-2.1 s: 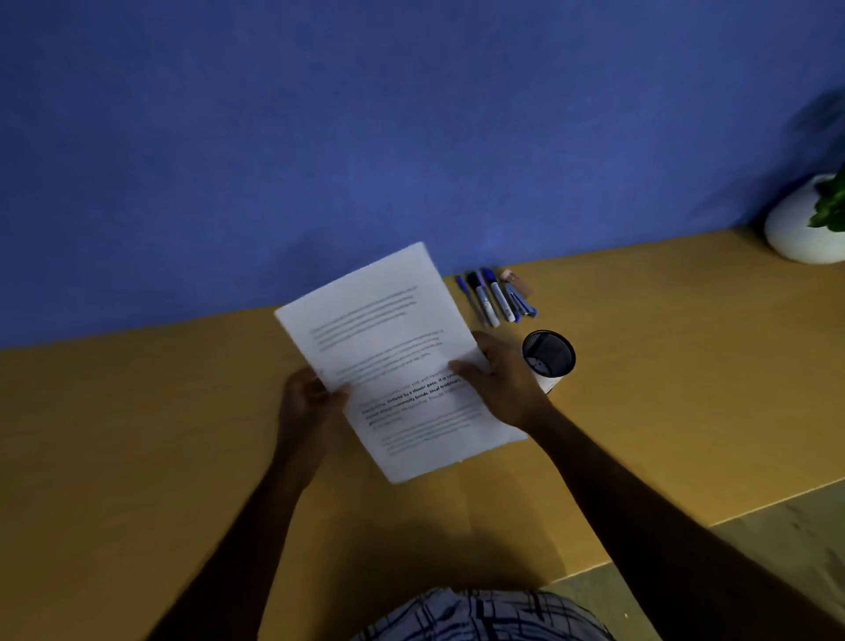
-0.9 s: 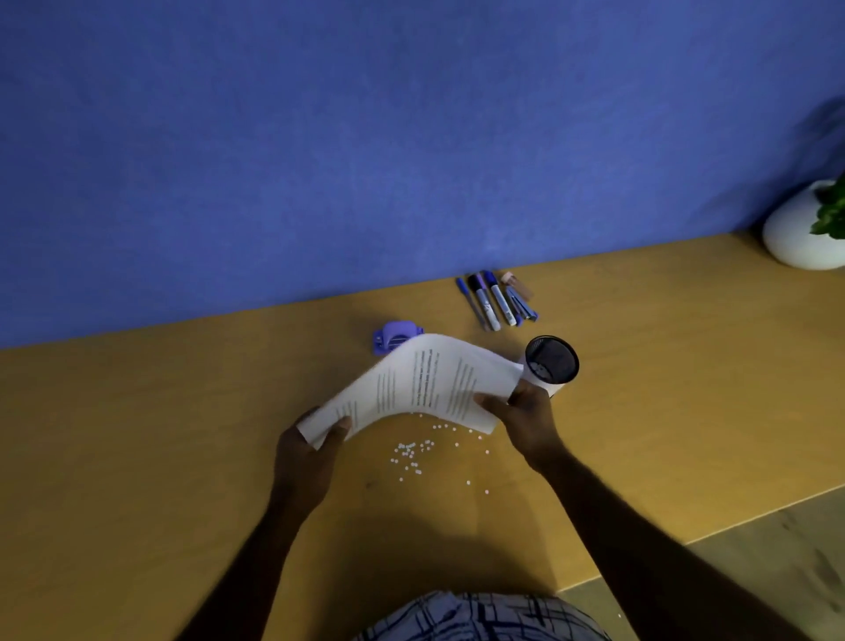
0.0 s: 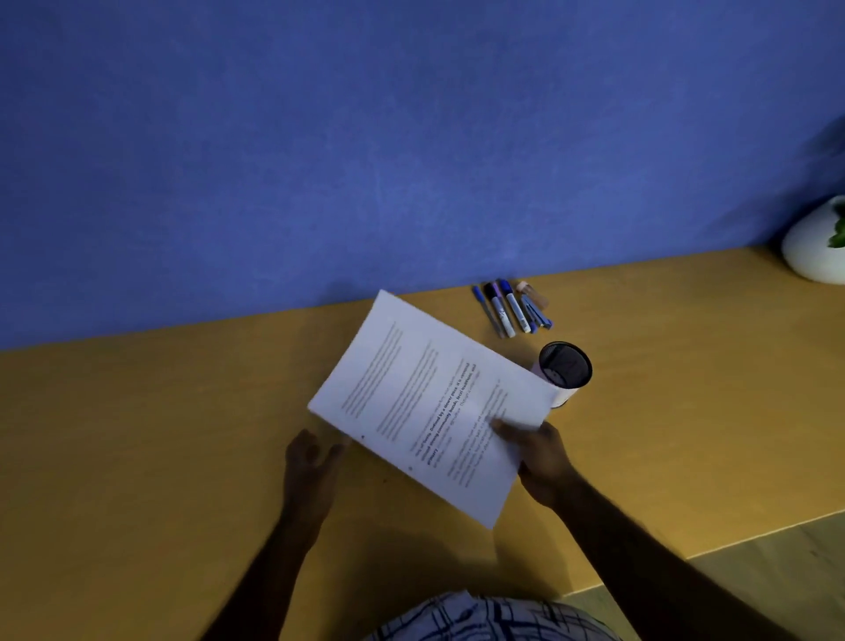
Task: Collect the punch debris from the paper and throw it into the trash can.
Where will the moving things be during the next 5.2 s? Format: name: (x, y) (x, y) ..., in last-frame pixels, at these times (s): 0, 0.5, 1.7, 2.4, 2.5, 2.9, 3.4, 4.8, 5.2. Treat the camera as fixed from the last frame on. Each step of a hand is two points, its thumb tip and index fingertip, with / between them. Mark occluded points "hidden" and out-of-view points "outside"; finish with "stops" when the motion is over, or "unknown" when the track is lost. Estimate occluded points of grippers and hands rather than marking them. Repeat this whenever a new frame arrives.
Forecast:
stack of printed white paper: (433, 403) (396, 428) (297, 485) (296, 478) stops
small white paper punch dots: (428, 449) (428, 449) (428, 449) (428, 449) (428, 449) (432, 444) (436, 441) (456, 458) (432, 465)
left hand: (346, 440)/(315, 429) (351, 473)/(355, 484) (224, 514)/(221, 504) (349, 502)/(347, 479) (365, 502)/(362, 475) (426, 502)/(412, 444) (441, 488)/(413, 416) (466, 518)/(452, 435) (430, 517)/(394, 443)
right hand: (493, 426)/(492, 411) (444, 469)/(447, 441) (366, 525)/(382, 528) (482, 446)/(516, 405) (481, 440)/(514, 400) (436, 460)/(460, 409) (467, 450)/(484, 406) (464, 505)/(503, 453) (429, 494)/(462, 441)

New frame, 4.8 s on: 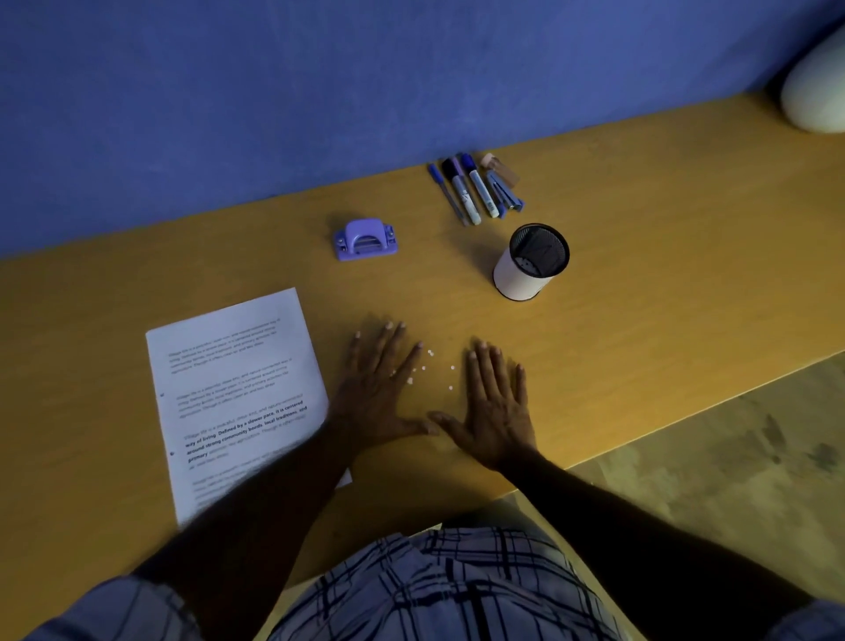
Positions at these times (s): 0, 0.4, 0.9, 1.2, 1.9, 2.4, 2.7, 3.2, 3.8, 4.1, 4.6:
small white paper punch dots: (422, 366) (397, 375) (394, 376) (381, 387) (411, 387) (406, 387) (404, 386) (404, 382) (417, 376) (449, 336) (556, 236)
left hand: (438, 425)/(417, 341) (399, 429)/(353, 356) (403, 442)/(356, 356) (404, 442)/(361, 357) (431, 443)/(402, 364) (416, 424)/(387, 357) (398, 414)/(378, 368) (374, 402)/(376, 384) (380, 392)/(380, 372) (400, 377)/(402, 358) (432, 349)/(434, 332)
right hand: (436, 411)/(474, 354) (396, 405)/(429, 346) (390, 360)/(395, 305) (388, 414)/(378, 362) (427, 423)/(443, 371) (424, 397)/(424, 355) (412, 411)/(394, 384) (418, 400)/(406, 388) (430, 369)/(425, 358) (455, 341)/(447, 327) (562, 242)/(558, 231)

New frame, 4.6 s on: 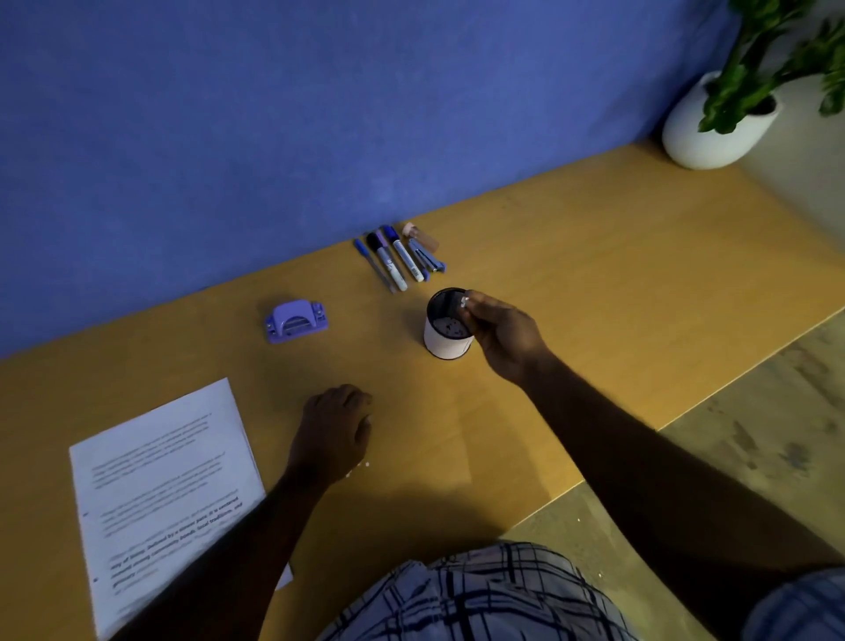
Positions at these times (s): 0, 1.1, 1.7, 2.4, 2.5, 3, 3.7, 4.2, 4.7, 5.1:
small white paper punch dots: (463, 301) (354, 456) (354, 456) (354, 456) (355, 454) (354, 455) (357, 458) (353, 444) (441, 304) (457, 306)
left hand: (366, 422)/(366, 404) (337, 430)/(339, 417) (321, 458)/(323, 442) (352, 461)/(344, 439) (351, 458)/(343, 443) (348, 459)/(340, 451) (340, 450)/(336, 454) (343, 406)/(350, 411) (437, 305)/(441, 311) (449, 296)/(454, 291)
right hand: (468, 307)/(463, 298) (474, 294)/(458, 293) (483, 293)/(468, 280) (387, 463)/(381, 440) (375, 470)/(373, 436) (352, 460)/(347, 444) (357, 446)/(360, 442) (367, 410)/(360, 420) (449, 310)/(438, 325) (473, 300)/(462, 298)

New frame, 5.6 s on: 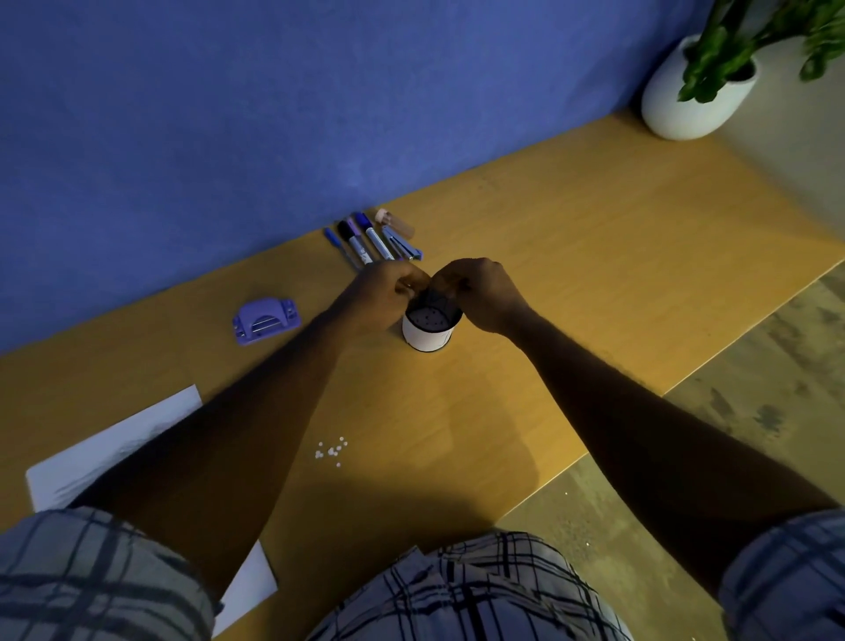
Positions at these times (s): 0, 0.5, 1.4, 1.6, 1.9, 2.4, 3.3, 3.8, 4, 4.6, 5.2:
small white paper punch dots: (331, 451) (331, 451) (333, 456) (333, 457) (335, 459) (334, 472) (348, 474) (350, 469) (348, 467) (350, 466) (336, 472)
left hand: (404, 291)/(425, 279) (314, 365)/(320, 350) (320, 452)/(296, 446) (305, 440)/(287, 436) (326, 452)/(290, 425) (303, 476)/(274, 424) (362, 537)/(334, 458) (333, 497)/(330, 467) (338, 486)/(336, 467) (337, 485)/(337, 482) (323, 486)/(325, 488)
right hand: (460, 289)/(440, 284) (439, 356)/(425, 350) (336, 444)/(375, 414) (340, 428)/(370, 403) (346, 430)/(367, 380) (335, 465)/(341, 401) (362, 506)/(360, 433) (349, 487)/(343, 457) (359, 486)/(350, 460) (352, 481)/(347, 458) (347, 471)/(344, 465)

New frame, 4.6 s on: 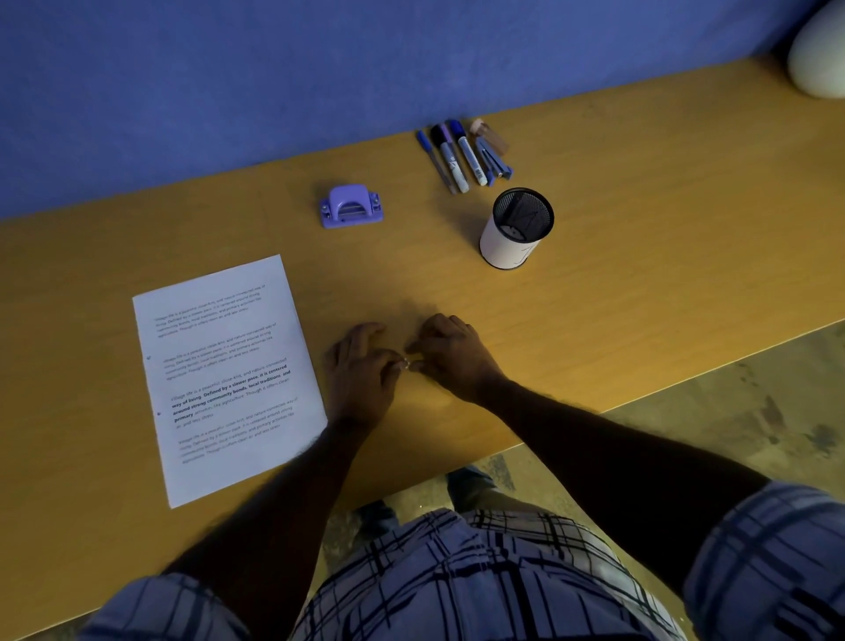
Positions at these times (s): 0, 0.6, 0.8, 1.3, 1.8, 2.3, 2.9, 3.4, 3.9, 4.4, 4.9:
small white paper punch dots: (405, 363) (389, 368) (392, 368) (414, 308) (517, 196) (523, 203) (396, 364) stops
left hand: (399, 367)/(398, 367) (386, 366)/(386, 370) (389, 362)/(388, 365) (417, 303)/(418, 301) (525, 191)/(519, 196) (525, 191)/(528, 184) (482, 182)/(505, 185) (379, 306)/(387, 293) (379, 365)/(373, 358) (395, 364)/(387, 362) (391, 359)/(384, 359)
right hand: (413, 367)/(411, 348) (410, 358)/(407, 354) (408, 363)/(409, 348) (458, 306)/(452, 313) (549, 193)/(538, 201) (556, 195)/(545, 191) (576, 172)/(540, 195) (483, 266)/(462, 293) (422, 363)/(421, 353) (410, 362)/(411, 351) (410, 357)/(409, 353)

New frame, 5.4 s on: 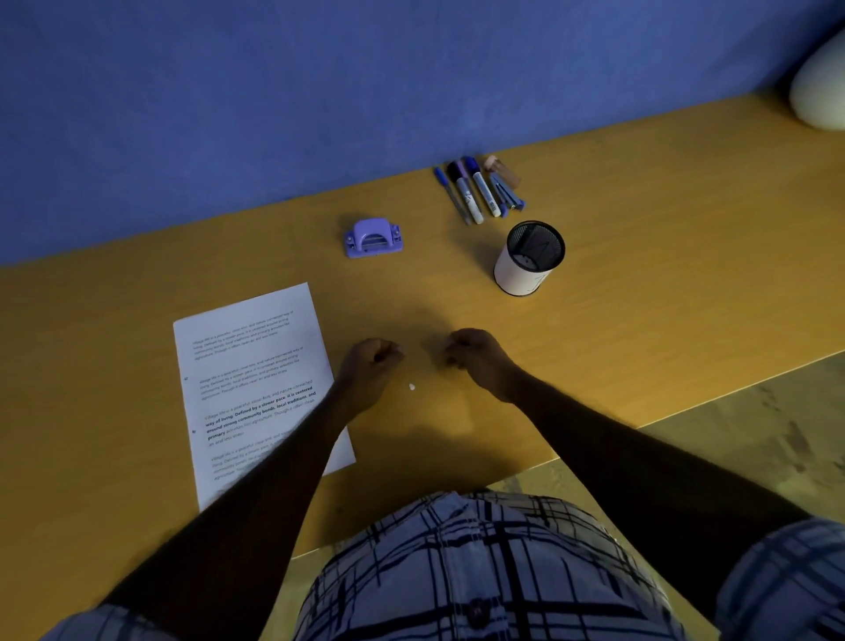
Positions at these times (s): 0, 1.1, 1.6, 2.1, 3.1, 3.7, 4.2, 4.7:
small white paper punch dots: (411, 386) (413, 385) (413, 385) (413, 385) hidden hidden (540, 241) hidden
left hand: (402, 349)/(406, 353) (532, 234)/(527, 234) (502, 262)/(501, 238) (408, 345)/(407, 320) (370, 368)/(368, 347) (391, 365)/(392, 346) (403, 354)/(405, 337) (406, 350)/(408, 334)
right hand: (449, 349)/(441, 353) (564, 236)/(556, 235) (559, 249)/(551, 240) (448, 350)/(449, 338) (412, 384)/(412, 383) (489, 314)/(492, 326) (551, 247)/(547, 243) (553, 249)/(551, 246)

